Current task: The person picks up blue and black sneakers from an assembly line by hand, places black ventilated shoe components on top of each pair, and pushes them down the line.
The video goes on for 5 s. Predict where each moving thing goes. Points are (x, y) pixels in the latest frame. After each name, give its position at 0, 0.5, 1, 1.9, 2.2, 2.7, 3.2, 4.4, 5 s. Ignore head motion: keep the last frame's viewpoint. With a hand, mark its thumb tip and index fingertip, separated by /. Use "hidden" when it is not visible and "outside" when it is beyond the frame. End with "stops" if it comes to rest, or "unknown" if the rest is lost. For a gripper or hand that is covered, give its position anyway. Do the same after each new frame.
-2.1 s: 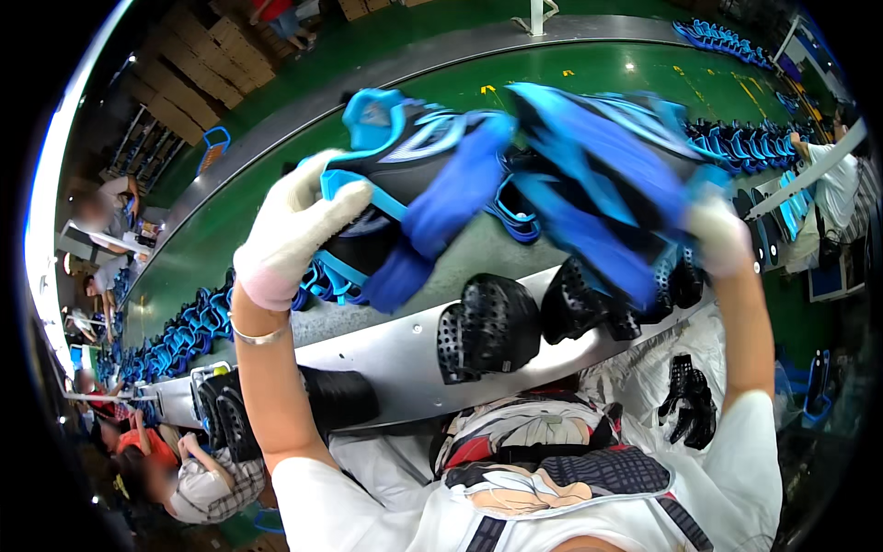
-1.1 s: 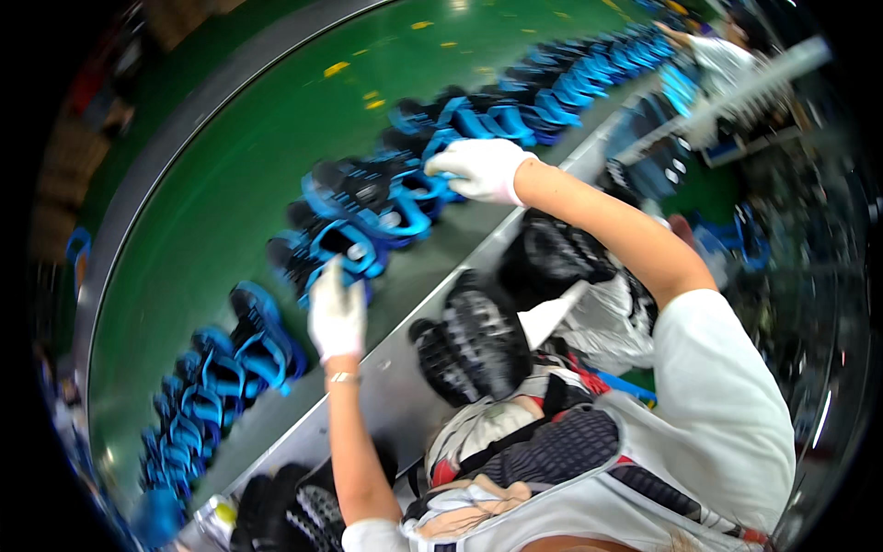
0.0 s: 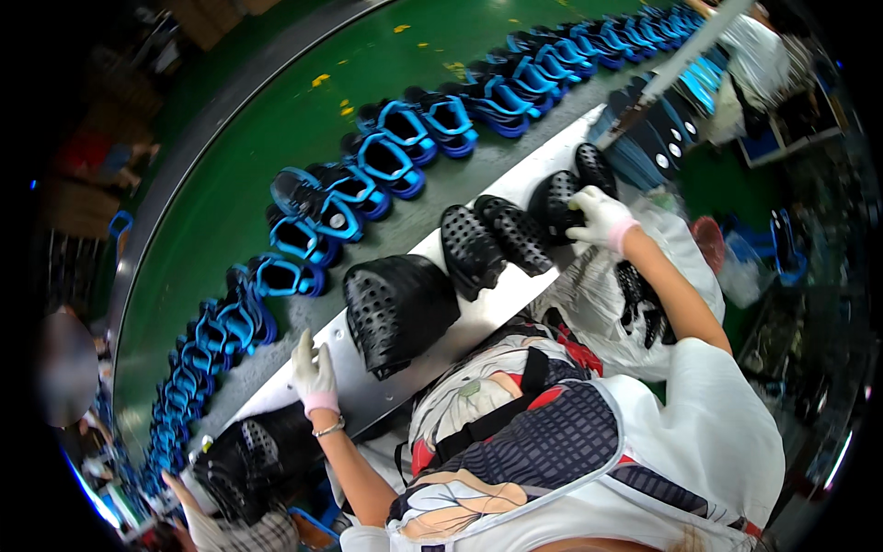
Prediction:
black and blue sneaker: (283, 276) (283, 276) (283, 276) (277, 272) (277, 273) (265, 270) (268, 283) (260, 293) (260, 293)
black perforated shoe insert: (556, 203) (350, 325) (294, 313) hidden hidden hidden hidden hidden hidden
black perforated shoe insert: hidden hidden hidden hidden hidden hidden hidden (617, 153) (312, 304)
left hand: (322, 348)/(306, 331) (284, 307)/(327, 277) (256, 301)/(274, 289) (328, 275)/(331, 281) (329, 272)/(332, 278) (316, 281)/(315, 284) (290, 312)/(269, 301) (321, 322)/(307, 309) (287, 300)/(309, 273)
right hand: (573, 233)/(575, 207) (398, 337)/(362, 303) (305, 328)/(323, 300) (296, 285)/(301, 273) (293, 280)/(299, 274) (278, 281)/(281, 277) (554, 137)/(555, 132) (624, 178)/(626, 146) (341, 320)/(328, 281)

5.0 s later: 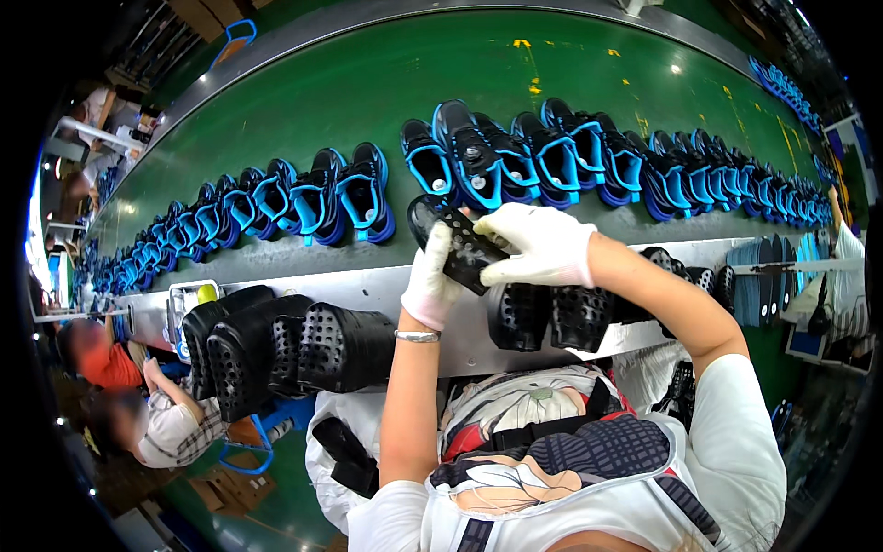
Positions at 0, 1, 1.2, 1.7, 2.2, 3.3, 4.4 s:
black and blue sneaker: (428, 161) (414, 165) (415, 168) (411, 167) (409, 172) (405, 182) (402, 197)
black perforated shoe insert: (457, 243) (422, 185) (431, 182) hidden hidden hidden hidden
left hand: (433, 223)/(462, 212) (446, 209)/(440, 198) (451, 211)/(443, 205) (444, 212)/(439, 207) (447, 207)/(451, 214) (412, 196)/(398, 204) (400, 155)/(394, 161)
right hand: (491, 278)/(487, 232) (430, 193)/(447, 189) (441, 185)/(474, 184) (432, 195)/(433, 187) (408, 190)/(421, 187) (424, 190)/(425, 183) (415, 197)/(410, 187)

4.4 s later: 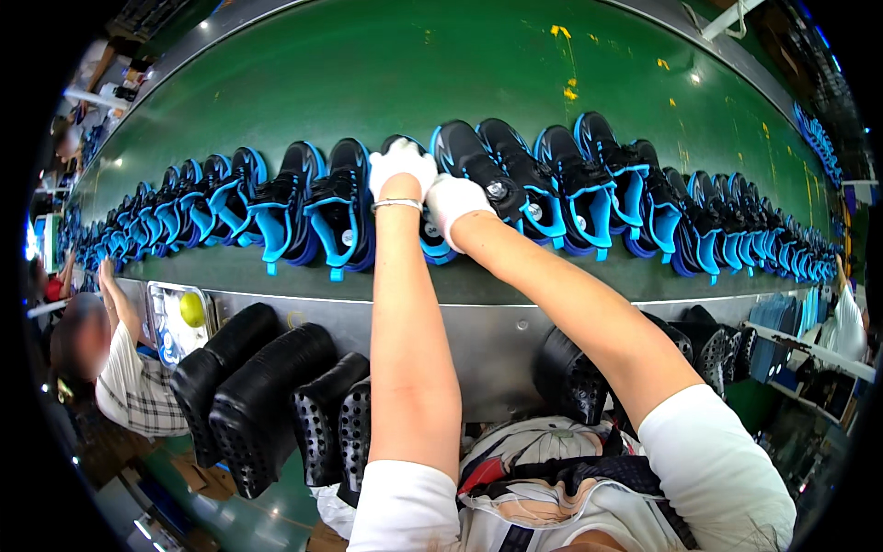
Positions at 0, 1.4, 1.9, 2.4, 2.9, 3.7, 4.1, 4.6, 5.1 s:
black and blue sneaker: (418, 200) (454, 187) (436, 187) (424, 184) (421, 182) (425, 183) (432, 182) (432, 166) (417, 193)
left hand: (421, 149)/(410, 150) (462, 202)/(446, 191) (463, 206)/(433, 194) (459, 206)/(437, 197) (455, 207)/(435, 199) (439, 209)/(432, 214) (436, 207)/(403, 191) (391, 154)/(369, 142) (404, 163)/(405, 143)
right hand: (440, 211)/(433, 194) (492, 193)/(491, 178) (479, 209)/(487, 192) (452, 192)/(452, 179) (455, 198)/(452, 183) (456, 203)/(463, 190) (455, 208)/(460, 183) (567, 199)/(566, 192) (574, 219)/(567, 204)

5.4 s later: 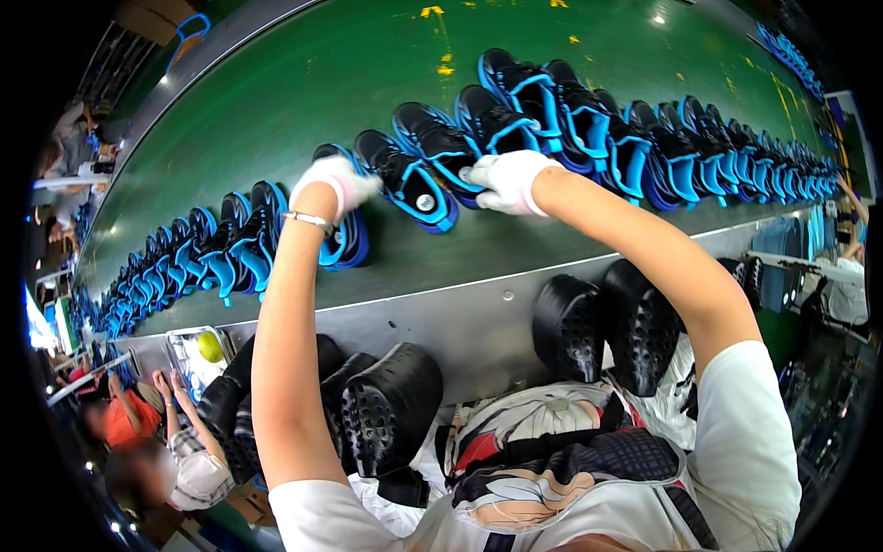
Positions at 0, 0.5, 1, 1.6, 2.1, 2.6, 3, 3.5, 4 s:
black and blue sneaker: (407, 181) (407, 181) (407, 181) (407, 181) (407, 181) (407, 181) (407, 181) (339, 185) (343, 169)
black and blue sneaker: (440, 149) (434, 135) (415, 129) stops
black perforated shoe insert: hidden hidden (724, 278) (775, 279) (570, 279) (351, 247) (372, 242) hidden hidden
left hand: (373, 183)/(349, 177) (382, 183)/(369, 179) (339, 179)/(326, 154) (569, 214)/(542, 172) (491, 118)/(503, 119) (285, 173)/(315, 188) (330, 211)/(341, 159) (333, 165)/(336, 154) (391, 240)/(383, 201)
right hand: (488, 195)/(479, 183) (512, 203)/(504, 192) (725, 307)/(732, 285) (765, 311)/(775, 284) (636, 361)/(617, 255) (372, 267)/(403, 251) (389, 253)/(427, 235) (373, 201)/(379, 188) (367, 190)/(362, 173)

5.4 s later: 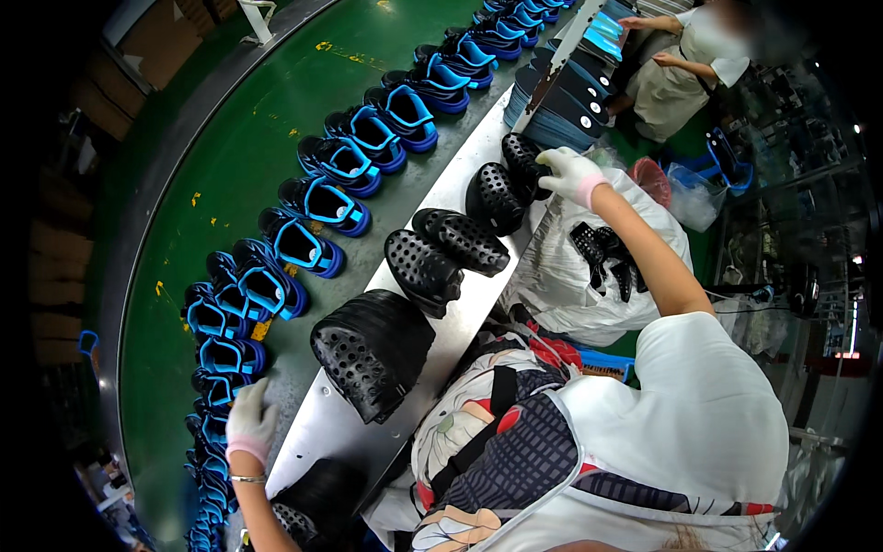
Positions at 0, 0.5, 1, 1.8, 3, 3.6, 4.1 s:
black and blue sneaker: (252, 319) (252, 319) (252, 319) (239, 364) (221, 380) (210, 406) (210, 406)
black and blue sneaker: (225, 286) (225, 286) (225, 286) (225, 286) (225, 286) (204, 328) (228, 312)
black and blue sneaker: (193, 334) (193, 334) (193, 334) (193, 334) (193, 334) (209, 301) (236, 276)
black perforated shoe insert: (524, 161) (535, 147) (216, 411) (212, 405) hidden hidden hidden
left hand: (271, 408)/(263, 383) (301, 400)/(288, 374) (194, 401)/(217, 373) (217, 408)/(194, 391) (252, 395)/(255, 395) (234, 363)/(215, 339) (266, 313)/(263, 313)
right hand: (545, 179)/(541, 160) (549, 171)/(539, 144) (269, 413)/(218, 396) (219, 411)/(230, 383) (216, 401)/(219, 391) (240, 311)/(243, 310) (269, 289)/(268, 277)

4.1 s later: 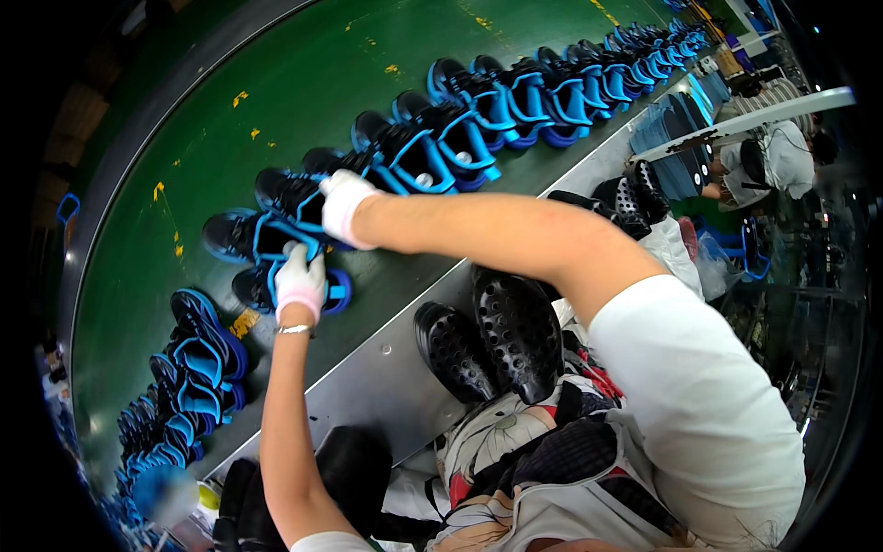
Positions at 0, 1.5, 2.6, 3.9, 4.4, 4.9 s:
black and blue sneaker: (277, 290) (321, 317) (254, 311) (248, 298) (235, 305) (237, 351)
black and blue sneaker: (259, 237) (288, 278) stops
black and blue sneaker: (294, 197) (304, 225) stops
black perforated shoe insert: hidden (641, 199) (317, 345) hidden hidden hidden
left hand: (319, 254)/(312, 252) (337, 341)/(311, 305) (274, 317)/(244, 318) (318, 302)/(319, 308) (291, 317)/(284, 320) (280, 350)/(263, 344)
right hand: (321, 226)/(321, 211) (655, 223)/(654, 190) (339, 342)/(350, 305) (243, 299)/(272, 283) (273, 328)/(273, 305) (681, 196)/(677, 190)

